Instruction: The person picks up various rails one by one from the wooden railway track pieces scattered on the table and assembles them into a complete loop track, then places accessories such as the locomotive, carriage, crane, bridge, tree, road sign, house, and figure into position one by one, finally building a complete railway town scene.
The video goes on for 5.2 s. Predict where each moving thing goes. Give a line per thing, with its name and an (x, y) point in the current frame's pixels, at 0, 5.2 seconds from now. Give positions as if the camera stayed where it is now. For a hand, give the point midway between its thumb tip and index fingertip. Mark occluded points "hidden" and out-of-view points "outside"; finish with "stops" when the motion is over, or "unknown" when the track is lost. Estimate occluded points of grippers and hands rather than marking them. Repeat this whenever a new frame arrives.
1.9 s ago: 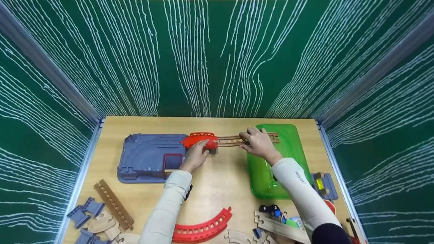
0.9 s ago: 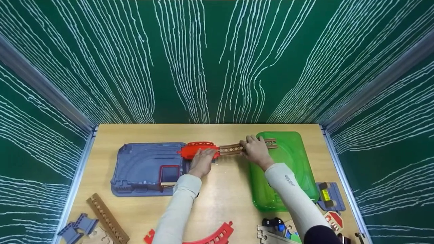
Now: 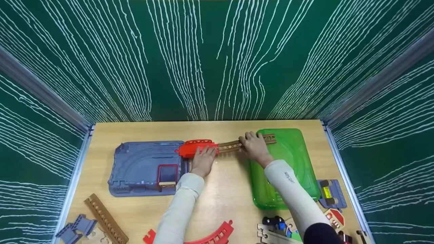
right hand: (249, 144) (274, 145)

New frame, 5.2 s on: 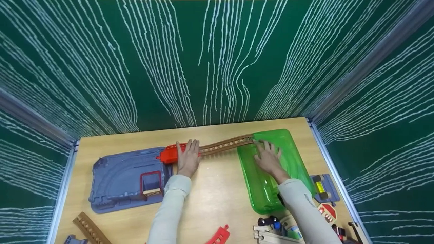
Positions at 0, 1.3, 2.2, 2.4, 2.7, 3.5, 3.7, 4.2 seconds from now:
right hand: (262, 146) (264, 156) (264, 169) (264, 181) (269, 204) outside outside outside

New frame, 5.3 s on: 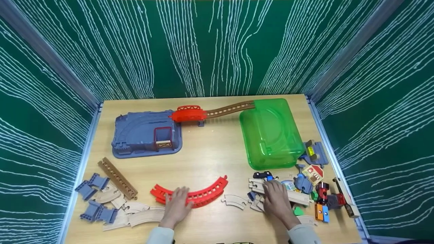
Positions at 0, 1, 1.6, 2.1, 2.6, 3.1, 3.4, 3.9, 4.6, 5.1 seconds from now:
brown sloped lattice track: (117, 178) (116, 176) (117, 174) (123, 175) (131, 179) (158, 177) (174, 173) (206, 169) (217, 163) (230, 159)
left hand: (198, 192) (136, 182) (134, 182) (132, 182) (142, 189) (162, 189) (172, 184) (197, 175) (200, 165) (213, 159)
right hand: (275, 187) (257, 191) (256, 192) (255, 193) (253, 191) (250, 188) (244, 171) (244, 143) (256, 153) (268, 150)

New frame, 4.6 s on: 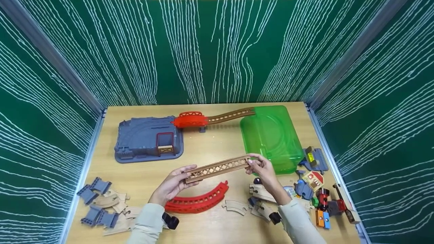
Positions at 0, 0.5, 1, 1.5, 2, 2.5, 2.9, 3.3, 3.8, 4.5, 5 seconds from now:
brown sloped lattice track: (218, 168) (231, 164) (232, 158) (221, 164) (220, 167) (214, 177) (219, 169) (228, 163) (242, 159) stops
left hand: (202, 169) (214, 164) (215, 158) (212, 152) (229, 163) (225, 173) (223, 174) (226, 165) (239, 160) (240, 156) (239, 155)
right hand: (256, 157) (268, 155) (271, 155) (249, 182) (224, 188) (243, 160) (248, 160) (263, 158) (285, 147) (278, 148) (278, 150)

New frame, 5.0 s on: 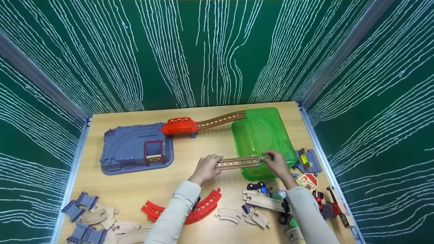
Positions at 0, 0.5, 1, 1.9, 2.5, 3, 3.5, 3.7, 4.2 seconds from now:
left hand: (231, 163) (226, 163) (226, 166) (231, 171) (229, 168) (229, 169) (211, 170) (197, 173) (170, 189)

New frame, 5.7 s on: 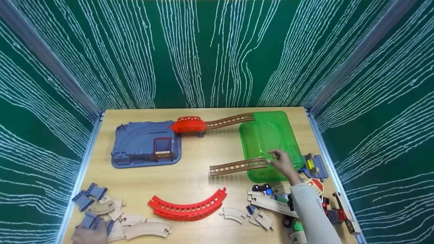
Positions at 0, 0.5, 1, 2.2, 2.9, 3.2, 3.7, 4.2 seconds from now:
gray-blue track support pillar: (103, 226) (103, 224) (104, 224) (111, 213) (166, 182) (179, 183) (194, 176) (203, 174)
left hand: (103, 225) (106, 231) (114, 228) (124, 215) (176, 184) (191, 181) (205, 178) (213, 174)

